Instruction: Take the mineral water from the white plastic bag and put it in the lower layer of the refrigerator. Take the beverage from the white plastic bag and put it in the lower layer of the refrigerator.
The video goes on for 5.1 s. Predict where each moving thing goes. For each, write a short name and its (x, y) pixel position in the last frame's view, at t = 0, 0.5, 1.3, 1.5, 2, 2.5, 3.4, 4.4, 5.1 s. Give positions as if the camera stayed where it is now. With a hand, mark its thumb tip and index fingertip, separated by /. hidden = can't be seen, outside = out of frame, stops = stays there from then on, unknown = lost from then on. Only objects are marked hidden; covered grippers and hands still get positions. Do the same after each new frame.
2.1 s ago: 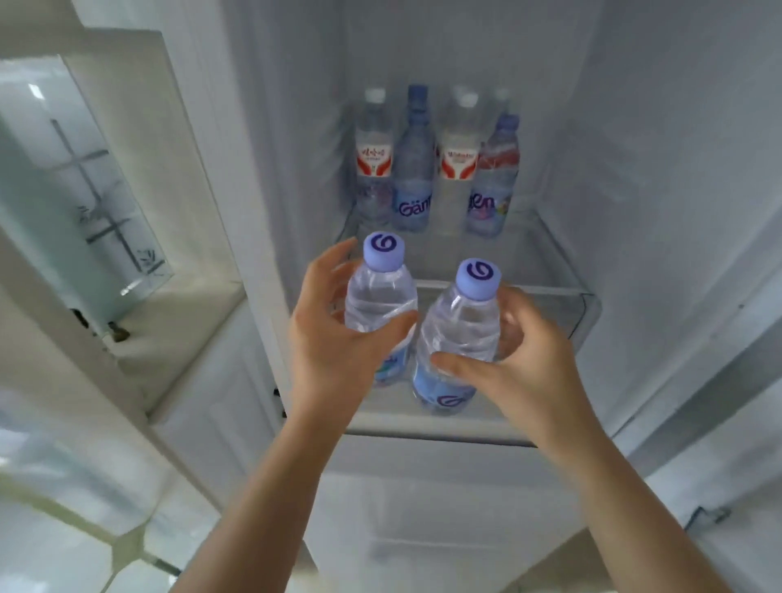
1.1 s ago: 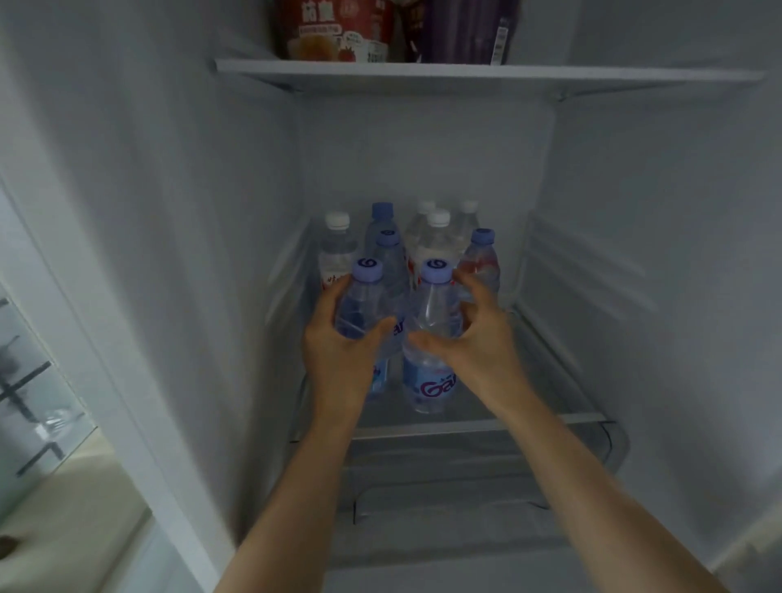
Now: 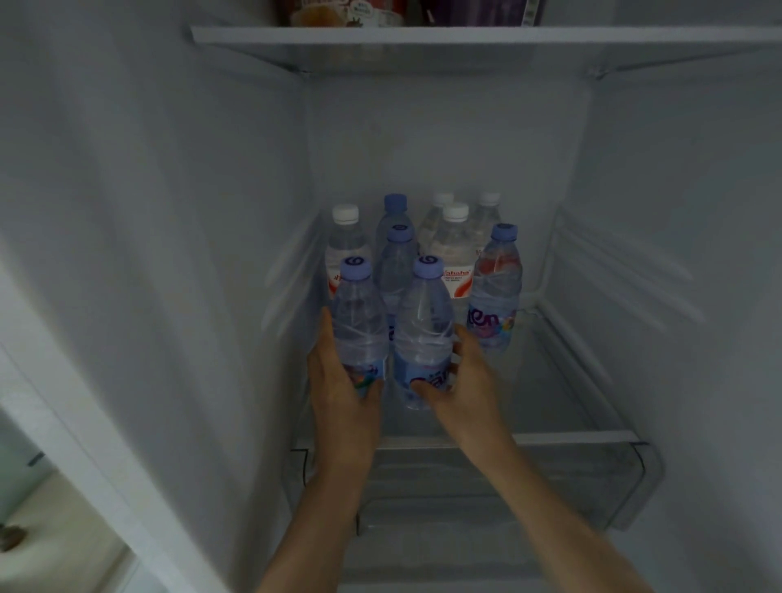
blue-capped water bottle with colorful label: (359, 328) (351, 314) (348, 318) (348, 318) hidden hidden hidden hidden hidden
blue-capped Ganten water bottle: (424, 333) (408, 317) (406, 322) (406, 322) hidden hidden hidden hidden hidden
left hand: (383, 373)/(327, 309) (376, 361)/(318, 303) (467, 542)/(477, 509) outside unknown
right hand: (406, 381)/(435, 324) (392, 364)/(424, 316) (534, 571)/(551, 528) outside unknown

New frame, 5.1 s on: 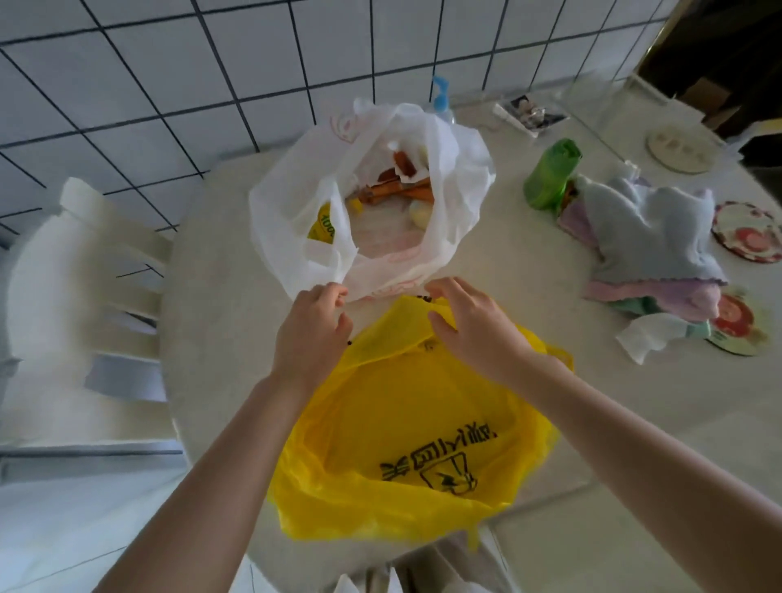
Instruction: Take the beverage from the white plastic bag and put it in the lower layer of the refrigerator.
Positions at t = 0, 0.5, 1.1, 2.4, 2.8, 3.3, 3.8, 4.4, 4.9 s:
yellow beverage bottle: (325, 221) (325, 221) (325, 221) (325, 221) (325, 221) (324, 223) (332, 205) (312, 190) (327, 413)
clear bottle with white cap and white label: hidden hidden hidden (342, 177) (342, 177) (340, 189) (362, 187) (404, 176) (443, 402)
left hand: (340, 311)/(345, 293) (350, 271)/(359, 245) (320, 253)/(303, 236) (326, 216)/(289, 174) (331, 223)/(315, 185) (314, 243)/(311, 212) (334, 224)/(316, 205) (350, 222)/(309, 195) (368, 425)/(323, 407)
right hand: (430, 310)/(427, 286) (416, 249)/(411, 220) (445, 243)/(450, 220) (380, 154)/(355, 130) (359, 168)/(346, 155) (361, 192)/(351, 177) (378, 190)/(354, 172) (389, 206)/(400, 156) (416, 423)/(437, 360)

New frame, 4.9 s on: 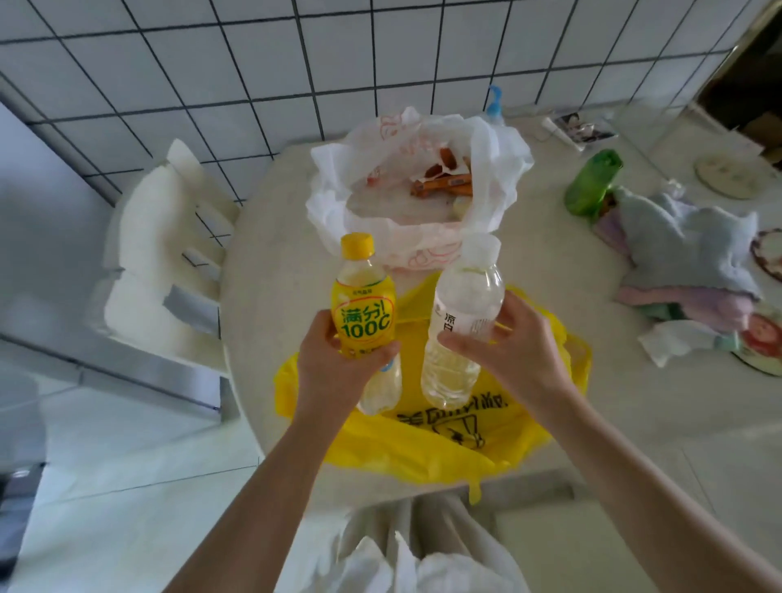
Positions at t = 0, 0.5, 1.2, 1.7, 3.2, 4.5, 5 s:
yellow beverage bottle: (365, 324) (347, 562) outside outside outside outside outside
clear bottle with white cap and white label: (463, 324) (456, 533) outside outside outside outside outside
left hand: (396, 349)/(361, 328) (390, 589)/(339, 572) outside outside outside outside outside
right hand: (438, 339)/(463, 298) (434, 572)/(450, 512) outside outside outside outside outside

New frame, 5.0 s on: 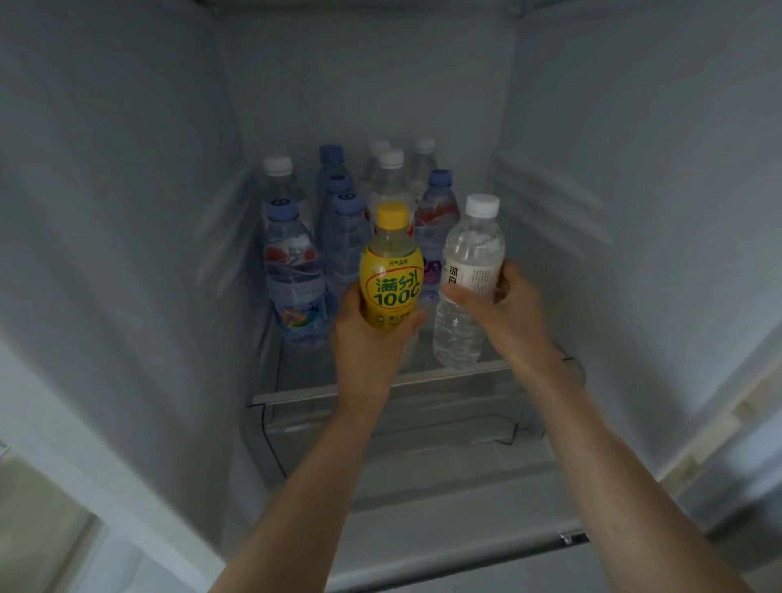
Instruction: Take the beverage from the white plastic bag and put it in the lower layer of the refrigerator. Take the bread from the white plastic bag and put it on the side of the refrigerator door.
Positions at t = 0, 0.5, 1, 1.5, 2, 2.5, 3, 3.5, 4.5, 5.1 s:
yellow beverage bottle: (392, 284) (387, 286) (407, 255) (397, 252) (399, 250) (399, 250) (399, 250) hidden hidden hidden
clear bottle with white cap and white label: (469, 281) (462, 283) (456, 263) (444, 252) (443, 253) (443, 253) (443, 253) hidden hidden hidden
left hand: (419, 313)/(381, 284) (410, 349)/(350, 284) (425, 328)/(387, 263) (416, 319)/(379, 264) (422, 341)/(404, 296) (464, 547)/(463, 520) outside unknown
right hand: (444, 287)/(470, 259) (443, 331)/(476, 289) (445, 310)/(474, 276) (439, 298)/(469, 267) (468, 310)/(477, 282) (533, 551)/(546, 500) outside unknown

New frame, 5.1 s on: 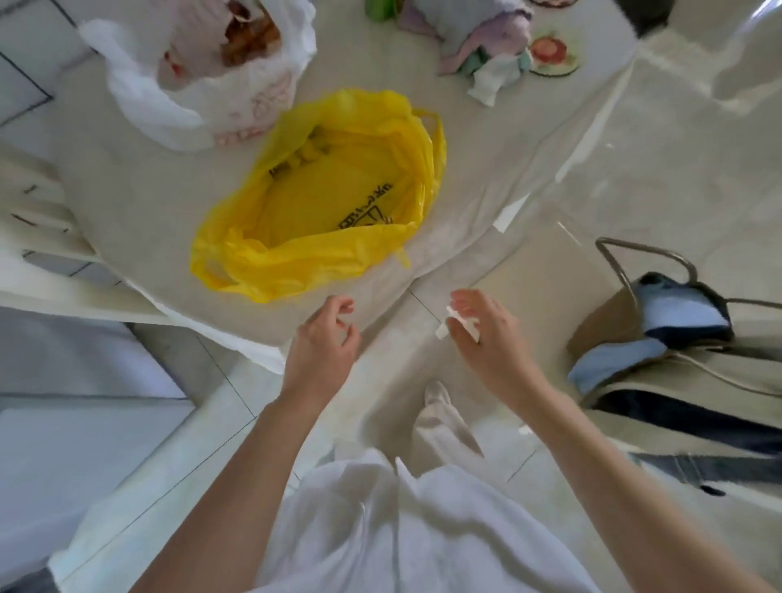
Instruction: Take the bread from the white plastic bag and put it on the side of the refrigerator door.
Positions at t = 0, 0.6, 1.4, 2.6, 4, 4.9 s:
round wrapped bread bun: hidden hidden (280, 52) (280, 52) (252, 72) (204, 46)
white plastic bag: (205, 67) (205, 67) (205, 67) (232, 61) (227, 48) (227, 48)
left hand: (352, 324)/(353, 306) (317, 231)/(308, 211) (242, 104)/(235, 89) (268, 87)/(256, 85) (250, 78)/(233, 53) (223, 36)/(175, 35)
right hand: (450, 318)/(450, 295) (390, 154)/(382, 139) (287, 32)/(280, 19) (306, 49)/(280, 5) outside outside

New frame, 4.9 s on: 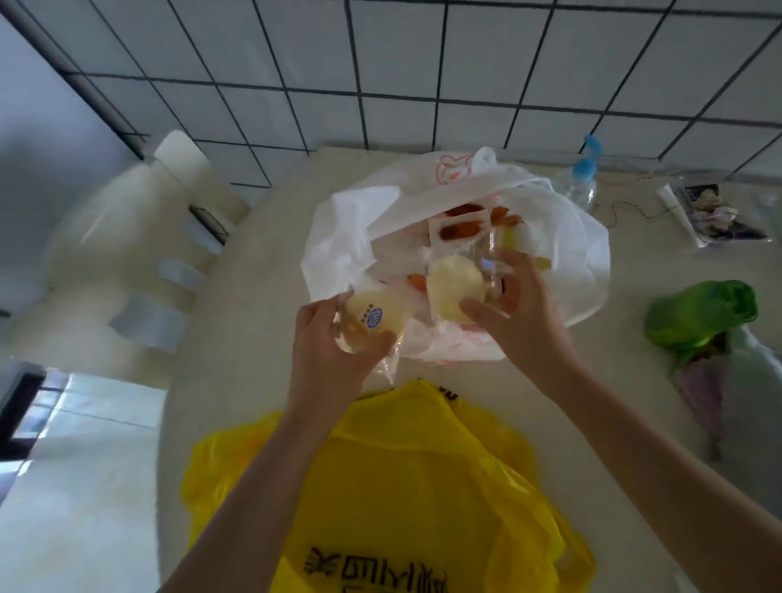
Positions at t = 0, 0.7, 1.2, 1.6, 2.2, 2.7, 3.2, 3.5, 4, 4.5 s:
round wrapped bread bun: (371, 320) outside outside outside outside outside outside outside hidden hidden
round wrapped bread bun: (456, 289) outside outside outside outside outside outside hidden hidden hidden
left hand: (392, 337)/(354, 289) outside outside outside outside outside outside unknown
right hand: (461, 302)/(486, 253) outside outside outside outside outside outside unknown

